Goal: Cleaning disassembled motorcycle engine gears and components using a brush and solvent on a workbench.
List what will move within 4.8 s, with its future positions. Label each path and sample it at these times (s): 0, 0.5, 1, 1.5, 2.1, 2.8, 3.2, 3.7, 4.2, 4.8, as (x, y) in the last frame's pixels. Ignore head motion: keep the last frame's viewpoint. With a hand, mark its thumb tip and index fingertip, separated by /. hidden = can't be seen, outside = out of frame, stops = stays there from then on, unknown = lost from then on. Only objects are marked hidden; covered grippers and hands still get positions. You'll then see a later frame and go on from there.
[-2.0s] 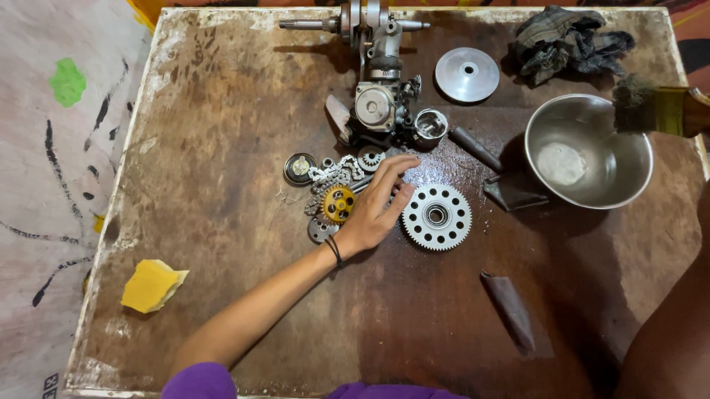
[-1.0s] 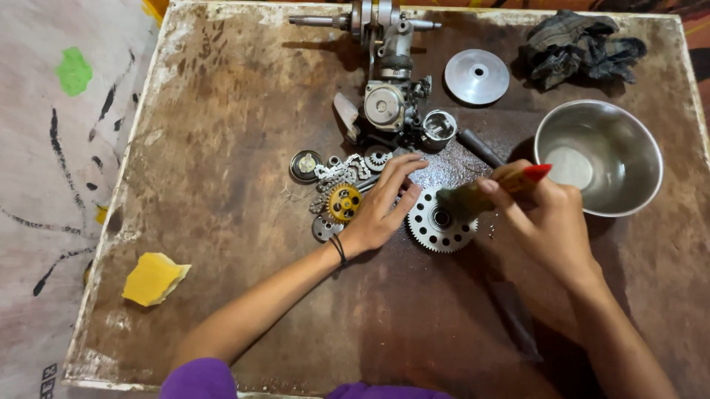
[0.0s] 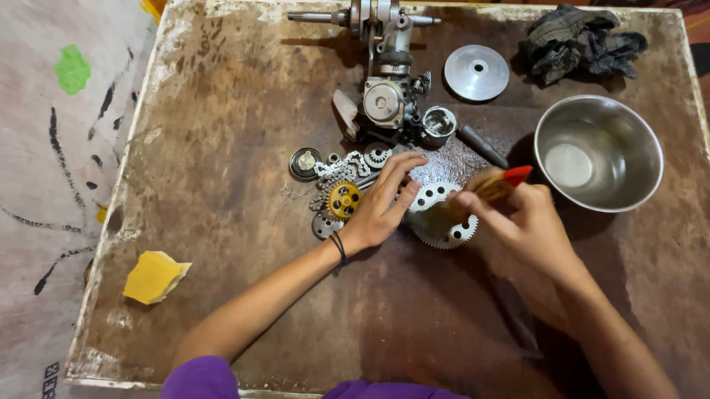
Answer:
paintbrush with red-tipped handle: (475, 199) (504, 175) (488, 210) (491, 189) (493, 185) (492, 183) (503, 173) (484, 208) (503, 174) (485, 198)
right hand: (466, 193)/(467, 189) (490, 183)/(497, 179) (493, 196)/(494, 190) (483, 198)/(489, 196) (487, 191)/(491, 189) (484, 186)/(485, 184) (490, 180)/(495, 176) (486, 191)/(487, 190) (490, 178)/(497, 179) (477, 199)/(481, 194)

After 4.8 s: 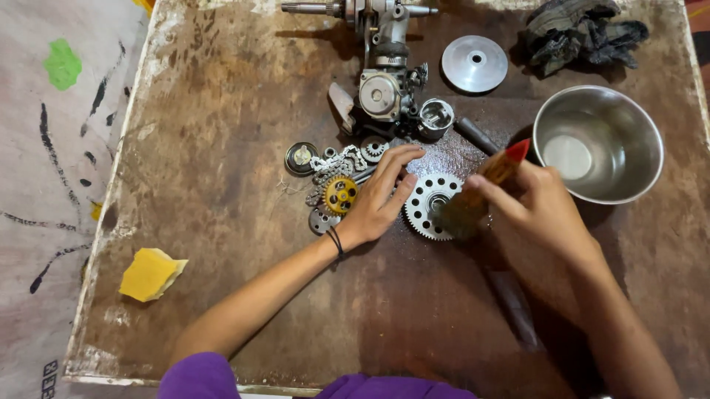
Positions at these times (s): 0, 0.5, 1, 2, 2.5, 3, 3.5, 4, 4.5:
paintbrush with red-tipped handle: (483, 191) (488, 179) (493, 178) (484, 182) (480, 199) (490, 177) (481, 205) (495, 177) (481, 201)
right hand: (474, 192)/(478, 187) (482, 177)/(485, 173) (484, 186)/(486, 181) (474, 198)/(473, 190) (478, 191)/(483, 185) (478, 190)/(481, 185) (477, 198)/(478, 193) (482, 183)/(487, 182) (475, 196)/(477, 192)

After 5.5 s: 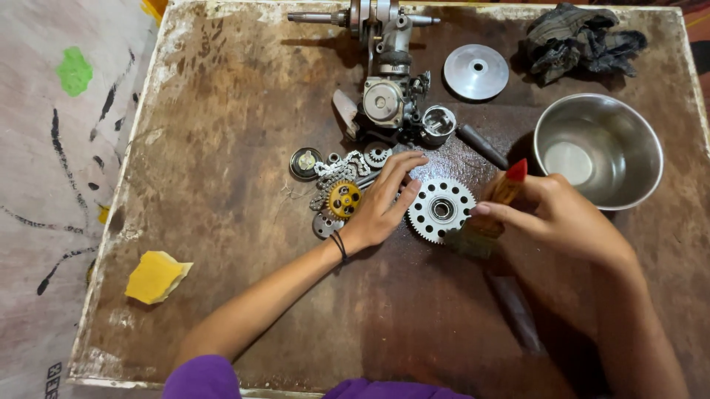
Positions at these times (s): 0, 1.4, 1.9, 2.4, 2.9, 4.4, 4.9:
paintbrush with red-tipped handle: (490, 212) (430, 235) (457, 204) (462, 210) (450, 261) (459, 302) (504, 201)
large silver gear with holes: (442, 211) (442, 213) (442, 222) (442, 223) (443, 226) (439, 237) (439, 237)
right hand: (488, 202)/(489, 194) (431, 253)/(429, 235) (470, 240)/(451, 211) (469, 259)/(447, 224) (468, 276)/(450, 253) (474, 331)/(447, 308) (499, 214)/(497, 209)

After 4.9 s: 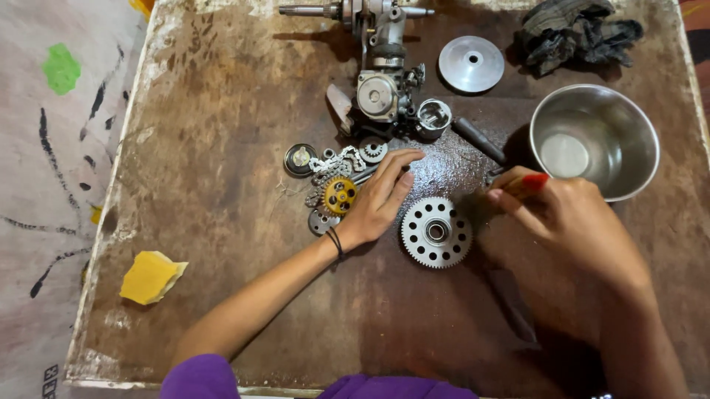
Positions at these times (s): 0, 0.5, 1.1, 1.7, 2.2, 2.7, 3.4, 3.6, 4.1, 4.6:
paintbrush with red-tipped handle: (503, 195) (487, 235) (500, 204) (496, 197) (492, 217) (499, 213) (500, 208) (509, 181) (510, 218) (497, 208)
right hand: (497, 208)/(495, 203) (490, 223)/(484, 214) (506, 212)/(504, 205) (494, 202)/(494, 193) (494, 224)/(488, 217) (508, 207)/(505, 199) (506, 202)/(504, 195) (505, 197)/(503, 191) (515, 213)/(509, 202) (492, 218)/(488, 208)

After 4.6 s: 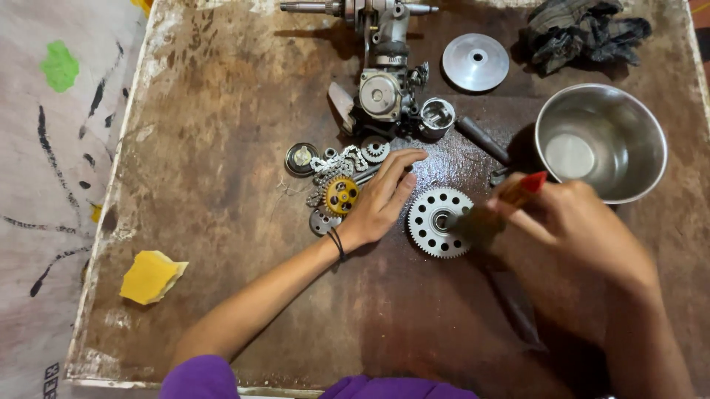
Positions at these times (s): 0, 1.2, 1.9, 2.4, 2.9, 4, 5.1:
paintbrush with red-tipped handle: (499, 209) (495, 220) (497, 221) (509, 214) (494, 217) (492, 229) (494, 236)
right hand: (494, 219)/(489, 209) (494, 233)/(489, 226) (488, 235)/(493, 227) (494, 215)/(505, 211) (493, 227)/(489, 217) (487, 235)/(487, 224) (493, 240)/(491, 232)

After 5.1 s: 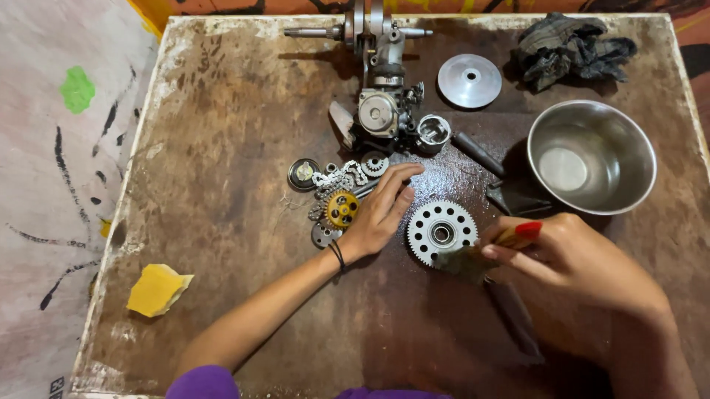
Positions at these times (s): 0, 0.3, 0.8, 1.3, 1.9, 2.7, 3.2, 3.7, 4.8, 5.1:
paintbrush with red-tipped handle: (489, 248) (497, 236) (498, 231) (492, 245) (491, 228) (483, 231) (488, 245) (486, 236) (477, 239) (487, 228)
right hand: (488, 252)/(487, 244) (497, 237)/(500, 233) (492, 235)/(494, 228) (491, 238)/(489, 233) (487, 222)/(490, 219) (475, 235)/(477, 226) (479, 246)/(483, 240) (476, 244)/(476, 243) (466, 254)/(465, 238) (488, 246)/(473, 224)

